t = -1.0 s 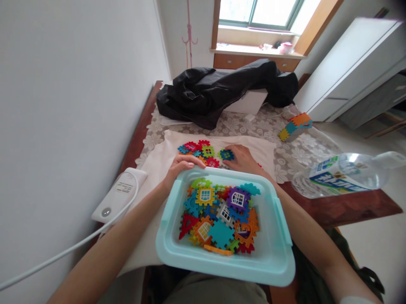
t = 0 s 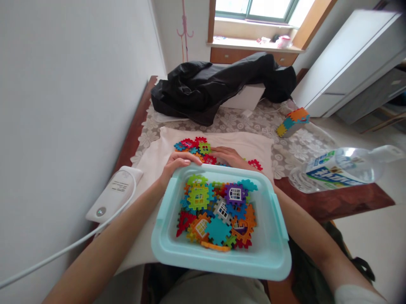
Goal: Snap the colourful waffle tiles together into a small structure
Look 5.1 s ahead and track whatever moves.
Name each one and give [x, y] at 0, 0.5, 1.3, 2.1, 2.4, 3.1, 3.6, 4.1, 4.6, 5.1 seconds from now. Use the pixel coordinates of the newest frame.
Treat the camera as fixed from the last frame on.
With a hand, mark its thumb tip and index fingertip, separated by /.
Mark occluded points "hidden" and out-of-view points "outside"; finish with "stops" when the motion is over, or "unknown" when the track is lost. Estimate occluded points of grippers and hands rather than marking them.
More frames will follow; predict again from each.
lime green and blue window tiles: [205, 148] [217, 152] [223, 157] [253, 176] [231, 231] stops
right hand: [215, 167]/[210, 156] [215, 171]/[213, 162] [220, 164]/[217, 152] [283, 177]/[225, 163] [236, 144]/[222, 139] [221, 164]/[216, 154] [218, 168]/[212, 158] [216, 167]/[211, 159] [222, 162]/[218, 157] [223, 163]/[221, 157]

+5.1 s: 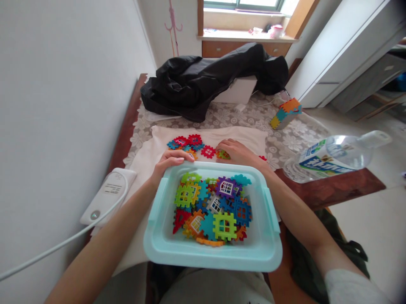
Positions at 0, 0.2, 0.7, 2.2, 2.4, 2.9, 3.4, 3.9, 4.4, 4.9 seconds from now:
orange and lime green tiles: [223, 155] [222, 155] [223, 154] [241, 145] [232, 174] [208, 199] stops
bunch of red window tiles: [208, 151] [208, 151] [208, 151] [208, 151] [208, 151] [208, 151] [215, 148] [220, 151] [226, 156] [231, 156]
left hand: [184, 161]/[191, 161] [183, 161]/[191, 161] [184, 161]/[191, 161] [184, 161]/[191, 162] [185, 160]/[191, 162] [184, 159]/[191, 160] [182, 163]/[194, 165] [182, 169]/[201, 160] [181, 170]/[196, 164] [180, 171]/[198, 163]
right hand: [217, 159]/[215, 154] [217, 158]/[214, 157] [217, 157]/[212, 150] [257, 142]/[235, 136] [262, 174]/[226, 164] [213, 156]/[207, 148] [217, 152]/[208, 150] [219, 154]/[218, 153] [222, 164]/[221, 161] [233, 162]/[232, 162]

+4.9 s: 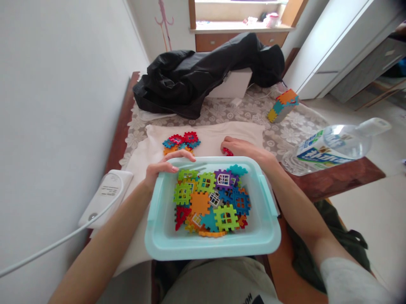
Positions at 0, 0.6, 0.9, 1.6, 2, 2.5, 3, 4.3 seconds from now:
bunch of red window tiles: [227, 152] [229, 152] [229, 154] [225, 152] [228, 145] [228, 135] [224, 183] [224, 183]
right hand: [230, 158]/[228, 159] [229, 158]/[228, 156] [232, 160]/[229, 159] [229, 160]/[224, 159] [227, 152]/[222, 149] [229, 138]/[222, 125] [260, 128]/[228, 143] [212, 153]/[204, 144]

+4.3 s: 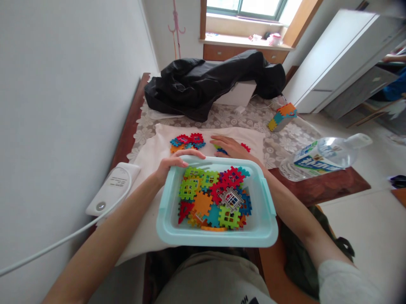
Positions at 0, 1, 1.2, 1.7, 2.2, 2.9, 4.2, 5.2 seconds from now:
stack of red, green and blue tiles: [245, 148] [242, 144] [244, 142] [223, 149] [222, 148] [220, 152] hidden [226, 150]
right hand: [217, 154]/[209, 144] [240, 147]/[239, 143] [240, 146]/[239, 143] [216, 153]/[212, 147] [218, 153]/[215, 142] [216, 161]/[208, 149] [215, 155]/[217, 157] [220, 153]/[220, 152]

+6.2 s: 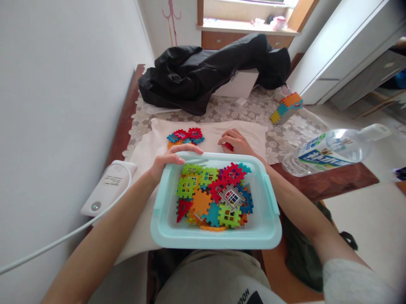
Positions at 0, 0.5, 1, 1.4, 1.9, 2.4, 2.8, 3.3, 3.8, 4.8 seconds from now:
stack of red, green and blue tiles: [228, 146] [227, 149] [231, 145] [230, 146] [234, 147] [232, 145] [233, 144] [230, 142] [233, 132] [237, 215]
right hand: [222, 144]/[219, 148] [223, 155]/[216, 144] [226, 149]/[222, 143] [228, 151]/[222, 143] [231, 151]/[223, 146] [228, 151]/[221, 140] [231, 152]/[226, 140] [230, 149]/[223, 136] [230, 139]/[235, 128] [201, 162]/[188, 143]

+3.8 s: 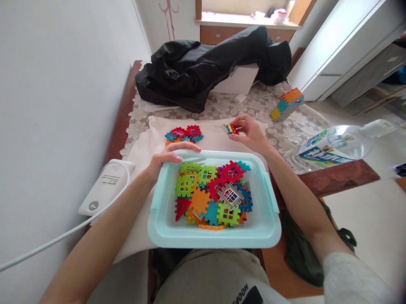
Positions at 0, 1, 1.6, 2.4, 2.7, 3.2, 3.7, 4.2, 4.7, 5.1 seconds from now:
stack of red, green and blue tiles: [232, 129] [236, 213] stops
pile of red, blue and orange tiles: [184, 134] [181, 135] [186, 138] [192, 140] [193, 142] [197, 142] [211, 141] stops
left hand: [180, 160]/[198, 152] [184, 158]/[191, 156] [168, 132]/[182, 140] [188, 141]/[188, 131] [190, 142]/[190, 131] [195, 148]/[192, 130] [207, 126]/[208, 124] [203, 151]/[205, 132] [204, 153]/[207, 135] [203, 152]/[207, 137]
right hand: [229, 137]/[234, 125] [200, 160]/[186, 141] [195, 155]/[190, 146] [195, 161]/[189, 135] [196, 160]/[189, 134] [204, 151]/[195, 138] [213, 154]/[207, 133] stops

